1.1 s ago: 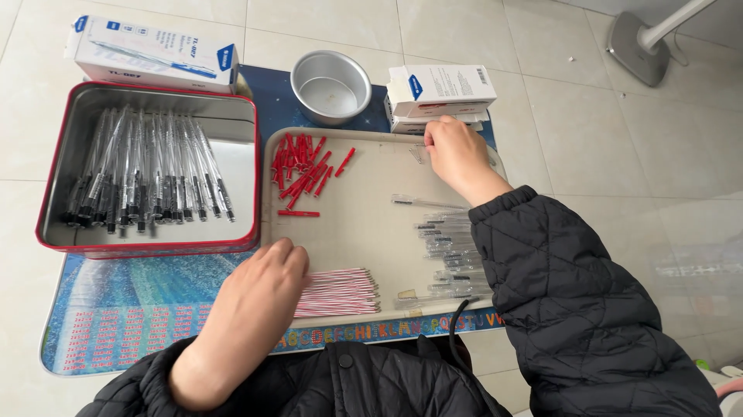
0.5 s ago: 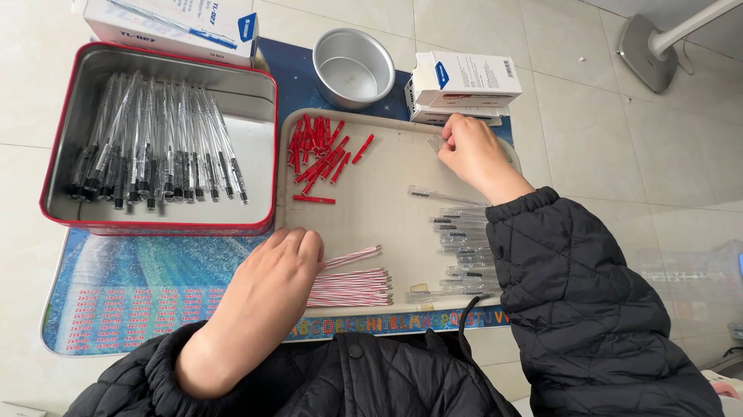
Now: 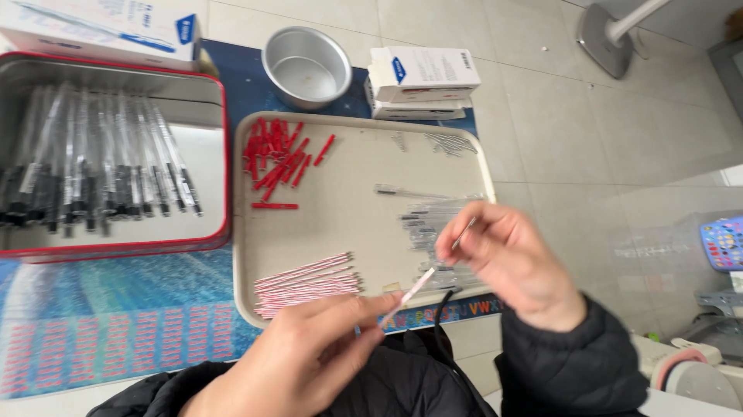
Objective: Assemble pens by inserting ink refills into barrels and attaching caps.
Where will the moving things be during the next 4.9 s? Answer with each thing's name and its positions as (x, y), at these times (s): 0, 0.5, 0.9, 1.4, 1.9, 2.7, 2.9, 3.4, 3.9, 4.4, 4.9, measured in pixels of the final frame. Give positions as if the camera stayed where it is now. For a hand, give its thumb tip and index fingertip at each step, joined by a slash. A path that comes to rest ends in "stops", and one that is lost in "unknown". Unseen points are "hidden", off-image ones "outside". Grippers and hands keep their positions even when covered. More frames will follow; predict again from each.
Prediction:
red and white ink refill: (409, 295) (429, 300) (431, 291) (404, 274) (408, 276) (377, 265) (355, 249) (343, 246) (384, 249) (423, 241) hidden
small metal spring: (456, 243) (465, 254) (459, 259) (424, 252) (434, 264) (401, 245) (382, 231) (376, 235) hidden hidden hidden
clear pen barrel: (411, 192) (411, 192) (411, 192) (411, 192) (411, 192) (408, 189) (406, 188) (416, 223) (411, 241) (435, 238) (415, 242)
red pen cap: (275, 206) (275, 206) (275, 206) (275, 206) (275, 206) (275, 206) (275, 206) (275, 206) (275, 206) (293, 203) (359, 257)
left hand: (373, 331)/(395, 296) (395, 342)/(423, 314) (397, 336)/(421, 307) (387, 297)/(402, 285) (386, 297)/(398, 286) (360, 287)/(362, 287) (335, 267)/(334, 268) (303, 253)/(318, 264) (361, 259)/(365, 255) (265, 208)/(275, 210) (357, 264)/(352, 259)
right hand: (462, 238)/(457, 238) (462, 268)/(453, 270) (449, 275)/(445, 273) (415, 295)/(415, 287) (401, 285)/(395, 283) (409, 197)/(409, 187) (403, 195)/(402, 192) (419, 222)/(421, 225) (415, 237)/(420, 240) (432, 243)/(436, 239) (417, 243)/(421, 241)

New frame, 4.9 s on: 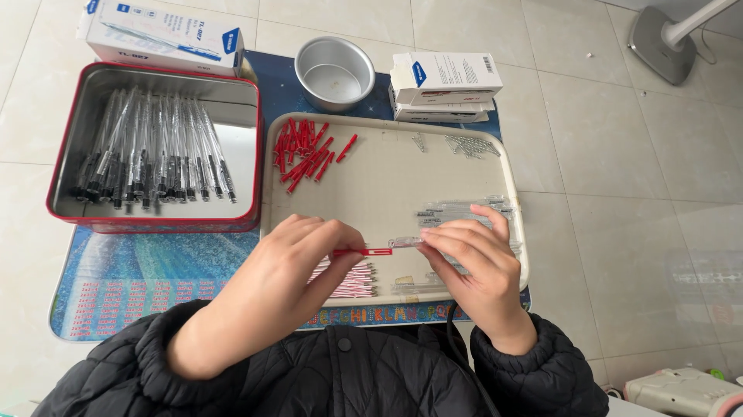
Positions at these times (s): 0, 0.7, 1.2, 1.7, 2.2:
clear pen barrel: (418, 241) (413, 258) (417, 268) (406, 272) (225, 138)
red pen cap: (362, 251) (379, 263) (398, 271) (388, 277) (214, 161)
left hand: (356, 256)/(352, 252) (366, 270)/(376, 258) (384, 273)/(387, 271) (377, 279)/(374, 280) (216, 165)/(203, 183)
right hand: (421, 243)/(424, 240) (419, 261)/(422, 251) (422, 269)/(424, 258) (424, 270)/(413, 267) (467, 244)/(512, 208)

